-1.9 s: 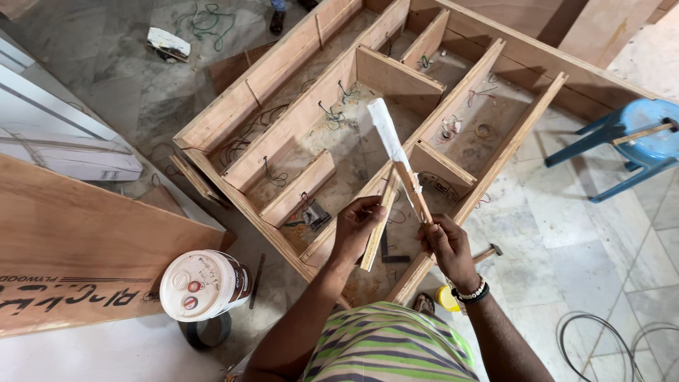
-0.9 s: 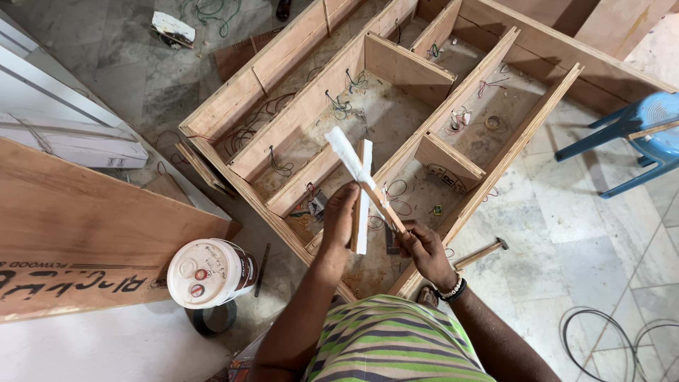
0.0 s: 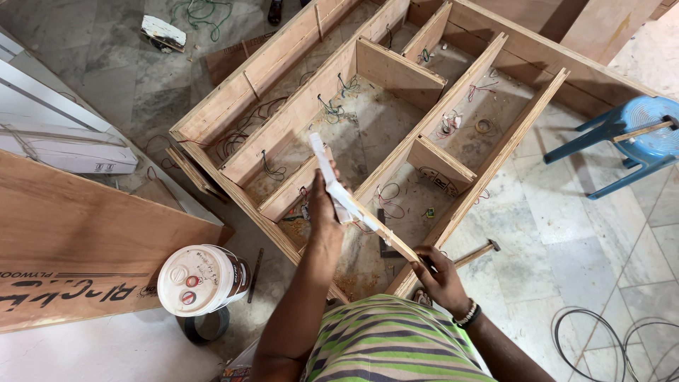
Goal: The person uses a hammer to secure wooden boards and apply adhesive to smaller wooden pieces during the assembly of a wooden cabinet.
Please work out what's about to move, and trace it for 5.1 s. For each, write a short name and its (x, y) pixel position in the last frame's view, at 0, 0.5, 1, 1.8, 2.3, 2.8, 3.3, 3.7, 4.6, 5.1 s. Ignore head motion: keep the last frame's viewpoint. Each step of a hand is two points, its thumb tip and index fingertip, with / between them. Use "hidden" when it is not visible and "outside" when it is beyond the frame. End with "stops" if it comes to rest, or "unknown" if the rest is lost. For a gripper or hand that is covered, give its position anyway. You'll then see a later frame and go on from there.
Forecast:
short plywood strip: (329, 176) (347, 194) (311, 187) (324, 193) (302, 188) (298, 182) (294, 192) (279, 199) (328, 201) (368, 243)
long wooden glue stick: (380, 228) (369, 198) (368, 216) (343, 190) (357, 197) (346, 169) (357, 181) (325, 222) (377, 225) (487, 270)
left hand: (317, 171)/(333, 164) (329, 184)/(339, 179) (295, 182)/(307, 180) (308, 190)/(318, 190) (290, 190)/(297, 183) (285, 185)/(288, 178) (280, 196)/(286, 186) (274, 200)/(277, 194) (311, 197)/(320, 193) (372, 230)/(377, 239)
right hand: (413, 265)/(412, 254) (404, 241)/(405, 231) (412, 256)/(410, 244) (389, 236)/(380, 246) (404, 247)/(391, 247) (385, 225)/(381, 209) (400, 234)/(388, 234) (384, 256)/(371, 247) (418, 278)/(414, 260) (505, 325)/(492, 319)

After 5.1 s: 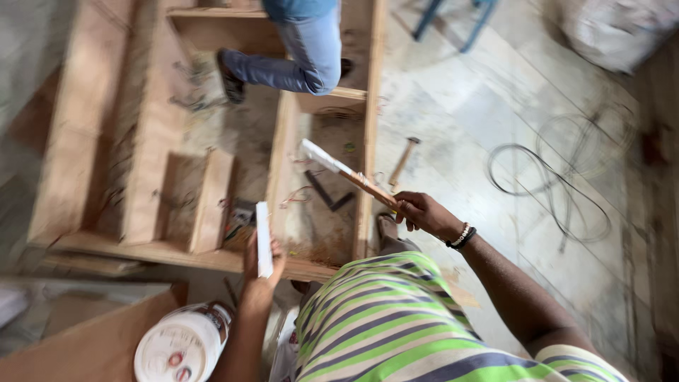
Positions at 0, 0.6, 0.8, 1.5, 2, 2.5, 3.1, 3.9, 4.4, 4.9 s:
short plywood strip: (263, 240) (357, 193) (362, 207) (374, 202) (384, 207) (382, 200) (304, 201) (310, 218) (303, 225) (295, 223)
long wooden glue stick: (355, 177) (421, 212) (416, 204) (418, 224) (430, 217) (412, 293) stops
left hand: (256, 227)/(267, 230) (354, 188)/(358, 193) (358, 201)/(361, 205) (373, 196)/(373, 203) (384, 201)/(382, 206) (380, 195)/(381, 198) (296, 197)/(302, 198) (308, 213)/(313, 215) (301, 217)/(302, 219) (295, 217)/(292, 219)
right hand: (400, 204)/(392, 206) (441, 222)/(440, 218) (431, 209)/(429, 206) (442, 227)/(449, 230) (458, 222)/(472, 224) (460, 271)/(469, 274) (404, 180)/(405, 174) (395, 162)/(394, 164) (411, 90)/(419, 84) (435, 53)/(444, 50)

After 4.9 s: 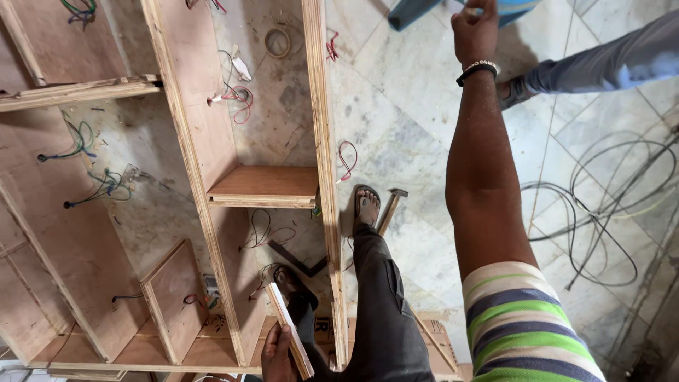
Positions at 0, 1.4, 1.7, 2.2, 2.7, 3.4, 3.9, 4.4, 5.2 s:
short plywood strip: (290, 330) (273, 317) (280, 313) (334, 321) (340, 335) (377, 279) (393, 294) stops
wooden-handled hammer: hidden outside outside outside outside (458, 249) (397, 235) (388, 234) (385, 234)
left hand: (286, 326)/(286, 318) (266, 316)/(272, 306) (278, 318)/(284, 312) (331, 329)/(324, 311) (333, 341)/(340, 331) (382, 284)/(375, 283) (396, 295)/(386, 292) stops
right hand: (453, 16)/(469, 5) (407, 352)/(411, 358) (399, 379)/(403, 369) (475, 361)/(473, 348) (511, 380)/(491, 366) (483, 254)/(476, 256) (437, 241)/(432, 240) (428, 250)/(425, 244) (425, 247)/(421, 242)

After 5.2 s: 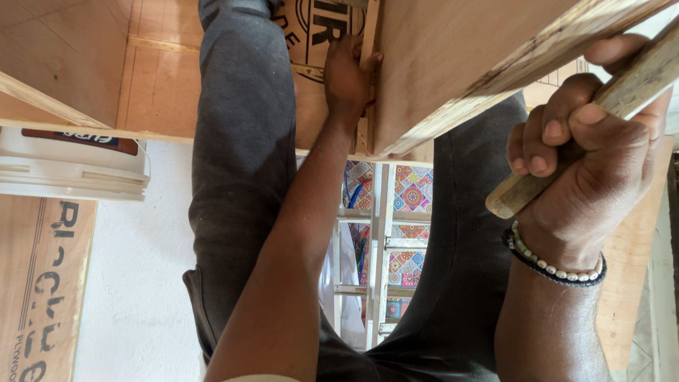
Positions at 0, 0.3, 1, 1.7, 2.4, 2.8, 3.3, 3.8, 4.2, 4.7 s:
short plywood strip: (369, 42) (367, 45) (369, 45) (369, 49) (373, 55) stops
wooden-handled hammer: (631, 90) (635, 92) (631, 95) (564, 173) (388, 159) (390, 160) (390, 159) (391, 156) stops
left hand: (380, 56)/(362, 42) (379, 59)/(360, 47) (377, 60)/(361, 49) (376, 58)/(359, 50) (376, 59)/(366, 53) (359, 113)/(366, 75) (362, 87)/(371, 71) (343, 106)/(366, 75) (344, 94)/(359, 67) (349, 107)/(366, 77)
right hand: (591, 108)/(597, 68) (594, 114)/(600, 65) (594, 114)/(599, 75) (587, 153)/(557, 174) (382, 227)/(384, 213) (383, 211)/(385, 194) (385, 210)/(388, 204) (389, 209)/(393, 198) (392, 209)/(395, 197) (394, 208)/(400, 199)

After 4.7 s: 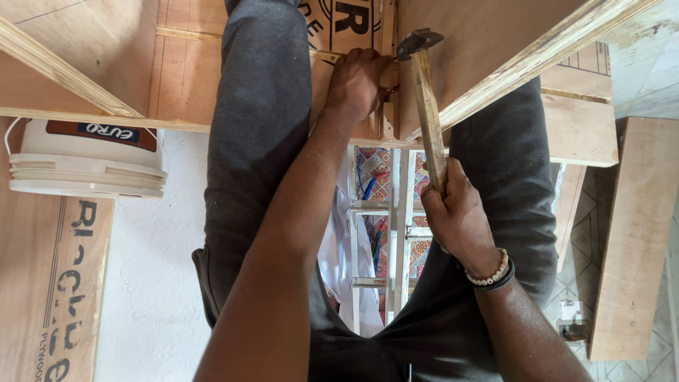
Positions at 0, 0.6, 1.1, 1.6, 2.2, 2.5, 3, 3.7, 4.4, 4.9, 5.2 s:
short plywood strip: (388, 40) (391, 38) (391, 38) (391, 42) (400, 32) (392, 17) (390, 20) (387, 23) (393, 15) stops
wooden-handled hammer: (430, 127) (434, 121) (431, 122) (432, 126) (433, 84) (399, 41) (401, 37) (410, 9) outside (398, 38) (383, 24)
left hand: (369, 92)/(385, 61) (385, 102)/(402, 85) (385, 91)/(401, 74) (387, 94)/(377, 57) (407, 51)/(389, 33) (398, 47)/(384, 40) (393, 42)/(387, 44) (398, 45)/(384, 44) (404, 45)/(390, 43) (394, 41)/(392, 40) (398, 50)/(392, 48)
right hand: (432, 186)/(437, 177) (431, 182)/(432, 171) (430, 182)/(428, 169) (426, 181)/(432, 169) (415, 148)/(417, 133) (392, 100)/(419, 55) (392, 79)/(418, 31) (399, 48)/outside (410, 48)/outside (398, 81)/(402, 64) (389, 38)/outside

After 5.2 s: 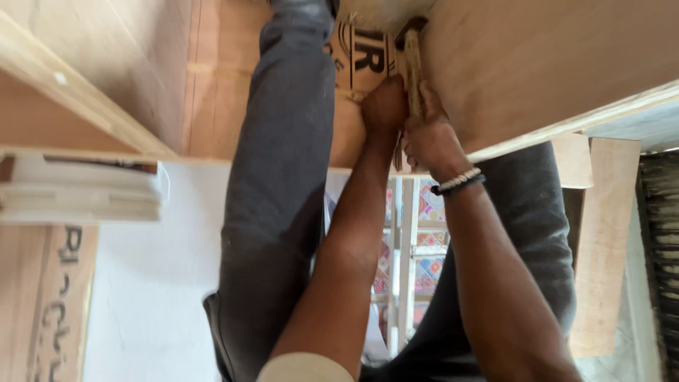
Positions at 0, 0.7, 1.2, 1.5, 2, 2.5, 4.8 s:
wooden-handled hammer: (414, 87) (418, 90) (439, 59) (421, 96) (554, 124) (608, 110) hidden
left hand: (406, 94)/(399, 91) (409, 89)/(395, 88) (409, 94)/(394, 93) (406, 94)/(391, 88) (400, 145)/(395, 118) (395, 136)/(398, 123) outside
right hand: (419, 100)/(435, 60) (409, 121)/(411, 91) (429, 89)/(445, 63) (425, 148)/(439, 100) (539, 177)/(582, 94) (579, 213)/(623, 126) unknown

